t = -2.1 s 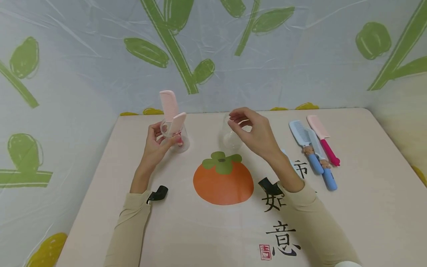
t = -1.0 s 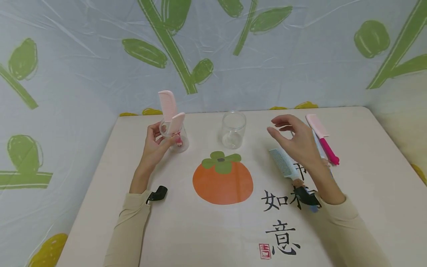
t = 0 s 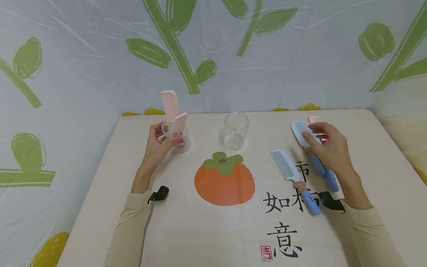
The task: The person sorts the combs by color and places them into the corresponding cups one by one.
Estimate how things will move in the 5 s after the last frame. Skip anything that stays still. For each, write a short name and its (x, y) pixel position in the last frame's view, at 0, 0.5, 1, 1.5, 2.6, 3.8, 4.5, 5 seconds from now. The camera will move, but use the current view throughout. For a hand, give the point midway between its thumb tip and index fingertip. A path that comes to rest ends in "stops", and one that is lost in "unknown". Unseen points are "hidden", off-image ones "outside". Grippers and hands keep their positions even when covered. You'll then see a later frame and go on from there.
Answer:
pink comb with magenta handle: (321, 135) (321, 135) (321, 135) (322, 136) (327, 133) (314, 127) (293, 123) (276, 125)
right hand: (314, 131) (322, 131) (330, 135) (331, 140) (339, 135) (325, 131) (305, 126) (287, 128)

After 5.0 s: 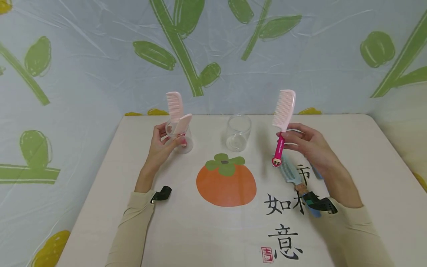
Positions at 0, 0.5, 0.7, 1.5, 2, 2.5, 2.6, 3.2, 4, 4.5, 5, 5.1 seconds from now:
pink comb with magenta handle: (282, 128) (268, 126) (264, 125) (236, 123) (222, 120) (211, 116) (209, 116) (196, 111) (183, 100) (184, 105) stops
right hand: (289, 131) (275, 132) (270, 130) (243, 128) (229, 125) (217, 121) (215, 121) (201, 115) (190, 104) (188, 111) (192, 111) (192, 111)

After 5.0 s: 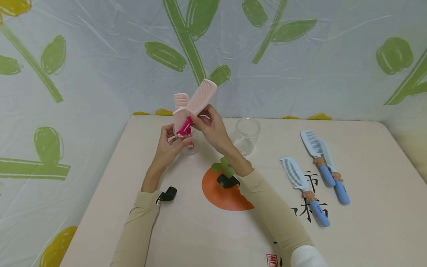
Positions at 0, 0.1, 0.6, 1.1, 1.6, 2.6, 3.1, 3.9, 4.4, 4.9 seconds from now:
pink comb with magenta handle: (195, 108) (195, 108) (188, 119) (189, 121) stops
left hand: (190, 133) (190, 133) (190, 133) (189, 132) (190, 133) (190, 133) (192, 133) (198, 145) (219, 149) (232, 146)
right hand: (201, 113) (201, 113) (196, 123) (200, 127) (202, 127) (225, 138) (240, 144) (275, 153) (295, 162) (309, 172)

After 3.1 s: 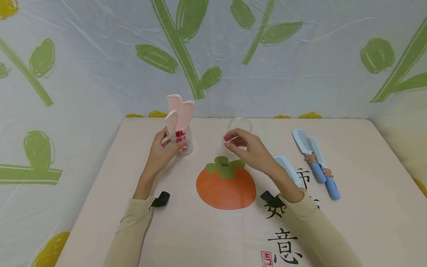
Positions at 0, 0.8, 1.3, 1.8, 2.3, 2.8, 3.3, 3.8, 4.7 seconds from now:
light blue wide-tooth comb with bear handle: (294, 178) (294, 178) (294, 178) (294, 178) (294, 178) (297, 185) (296, 185) (293, 184) (288, 150)
left hand: (185, 134) (190, 146) (212, 149) (224, 146) (232, 140) (239, 134) (245, 135) stops
right hand: (232, 143) (266, 152) (286, 160) (300, 169) (305, 177) (305, 183) (302, 184) (299, 181) (298, 152)

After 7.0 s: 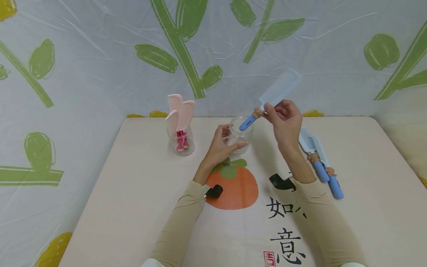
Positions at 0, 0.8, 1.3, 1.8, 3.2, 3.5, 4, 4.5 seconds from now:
light blue wide-tooth comb with bear handle: (268, 102) (246, 116) (243, 122) stops
right hand: (276, 104) (258, 114) (256, 118) (265, 122) (302, 139) (312, 141) (325, 149) (330, 158)

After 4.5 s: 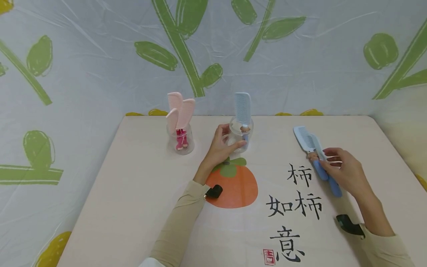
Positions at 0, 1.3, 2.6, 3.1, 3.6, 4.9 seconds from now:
light blue fine-tooth comb with bear handle: (325, 162) (330, 161) (321, 142) (315, 130) (311, 118) (278, 92)
right hand: (330, 157) (339, 158) (335, 138) (328, 130) (320, 120) (285, 95)

